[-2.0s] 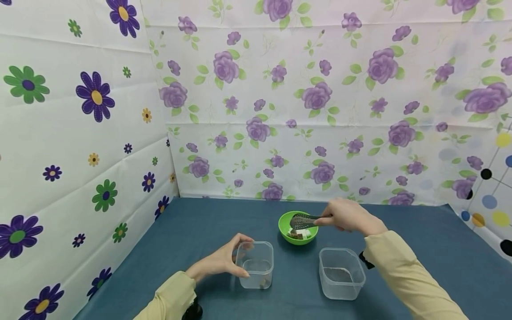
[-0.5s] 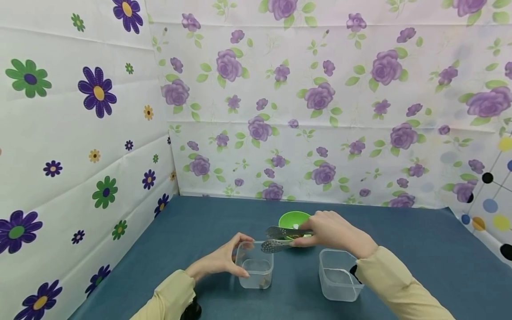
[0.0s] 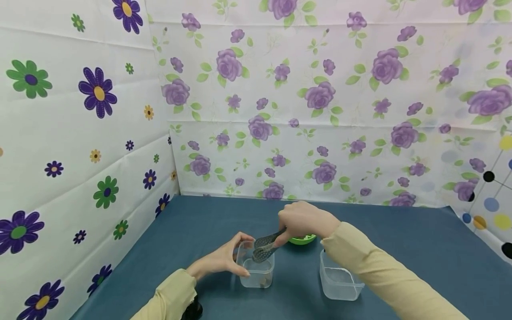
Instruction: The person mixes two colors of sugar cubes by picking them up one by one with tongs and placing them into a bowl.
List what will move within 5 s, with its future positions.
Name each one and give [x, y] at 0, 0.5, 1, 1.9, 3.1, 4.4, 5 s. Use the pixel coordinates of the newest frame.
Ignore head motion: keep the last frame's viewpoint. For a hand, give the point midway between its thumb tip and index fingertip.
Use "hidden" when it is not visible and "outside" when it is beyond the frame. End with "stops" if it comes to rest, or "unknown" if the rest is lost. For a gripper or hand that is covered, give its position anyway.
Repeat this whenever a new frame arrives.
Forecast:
metal tongs: [272, 242] [267, 252] [267, 256] [264, 257] [270, 246] [321, 222] [313, 225]
brown sugar cube: [264, 283] hidden hidden hidden [252, 256] [302, 230] hidden
right hand: [280, 242] [273, 250] [272, 254] [268, 256] [277, 247] [325, 226] [313, 229]

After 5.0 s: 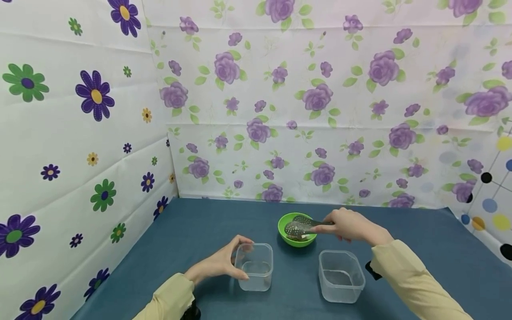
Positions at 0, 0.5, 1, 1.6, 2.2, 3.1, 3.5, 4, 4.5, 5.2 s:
metal tongs: [311, 227] [289, 244] [277, 257] [266, 255] [263, 261] [262, 264] [264, 258] [270, 253] [281, 240] [313, 220]
brown sugar cube: hidden hidden hidden hidden hidden hidden hidden [253, 267] [261, 251] [292, 226]
right hand: [312, 231] [294, 248] [279, 255] [271, 252] [263, 255] [263, 259] [272, 254] [277, 254] [290, 242] [314, 223]

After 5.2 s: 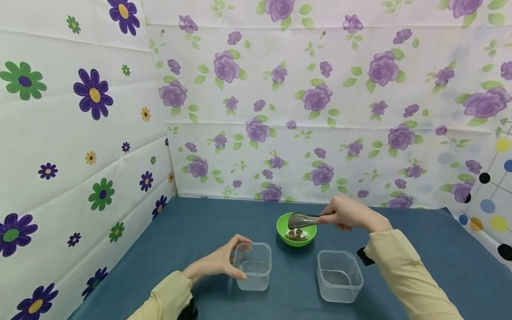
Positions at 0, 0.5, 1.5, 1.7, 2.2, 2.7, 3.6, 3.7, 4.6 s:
metal tongs: [312, 220] [319, 223] [295, 230] [283, 237] [266, 252] [262, 258] [262, 258] [261, 258] [271, 239]
right hand: [313, 223] [318, 226] [299, 233] [289, 239] [274, 251] [266, 252] [265, 252] [265, 252] [280, 239]

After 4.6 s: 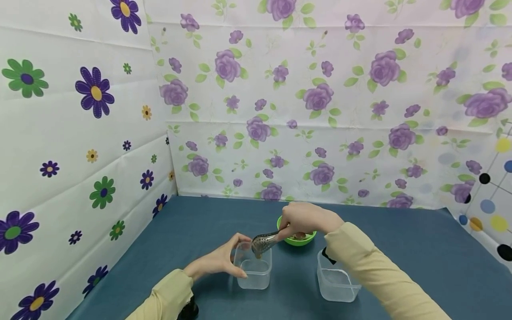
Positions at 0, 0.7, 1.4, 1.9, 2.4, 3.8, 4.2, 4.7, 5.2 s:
metal tongs: [272, 238] [275, 241] [305, 220] [313, 225] [316, 222] [359, 227] [357, 233] [358, 241] [357, 243]
brown sugar cube: [258, 255] [258, 257] [287, 232] [294, 236] hidden hidden hidden hidden hidden
right hand: [281, 238] [283, 241] [307, 222] [314, 227] [316, 227] [355, 233] [352, 237] [349, 243] [347, 245]

